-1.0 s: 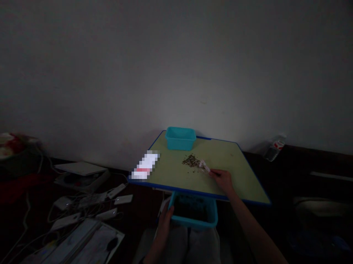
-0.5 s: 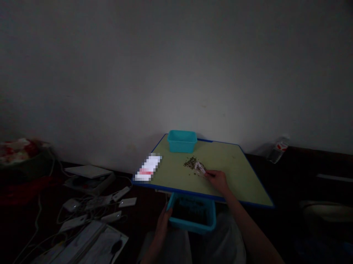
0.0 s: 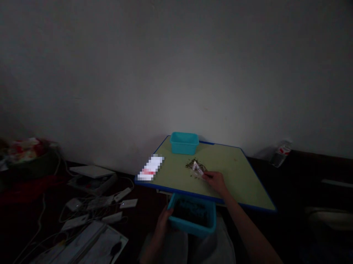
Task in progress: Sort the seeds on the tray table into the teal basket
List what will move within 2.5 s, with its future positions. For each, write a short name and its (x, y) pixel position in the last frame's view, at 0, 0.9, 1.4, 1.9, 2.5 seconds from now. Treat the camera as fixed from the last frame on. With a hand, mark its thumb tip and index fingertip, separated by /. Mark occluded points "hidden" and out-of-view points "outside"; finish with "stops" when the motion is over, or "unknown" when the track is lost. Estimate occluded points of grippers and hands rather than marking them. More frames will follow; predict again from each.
small whitish plastic scraper: (198, 169) (194, 175) (193, 181) (193, 183) (193, 184)
right hand: (204, 176)/(202, 173) (200, 182)/(199, 180) (199, 186)/(197, 186) (200, 189)/(199, 188) (200, 190)/(198, 188)

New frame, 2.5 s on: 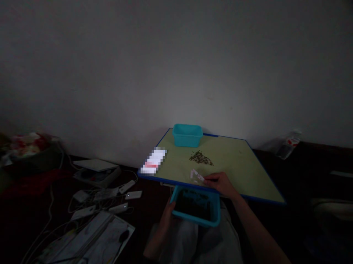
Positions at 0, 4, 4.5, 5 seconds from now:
small whitish plastic scraper: (197, 176) (210, 157) (208, 158) (206, 158)
right hand: (205, 182)/(203, 181) (217, 160)/(214, 159) (214, 161)/(212, 159) (213, 161)/(211, 159)

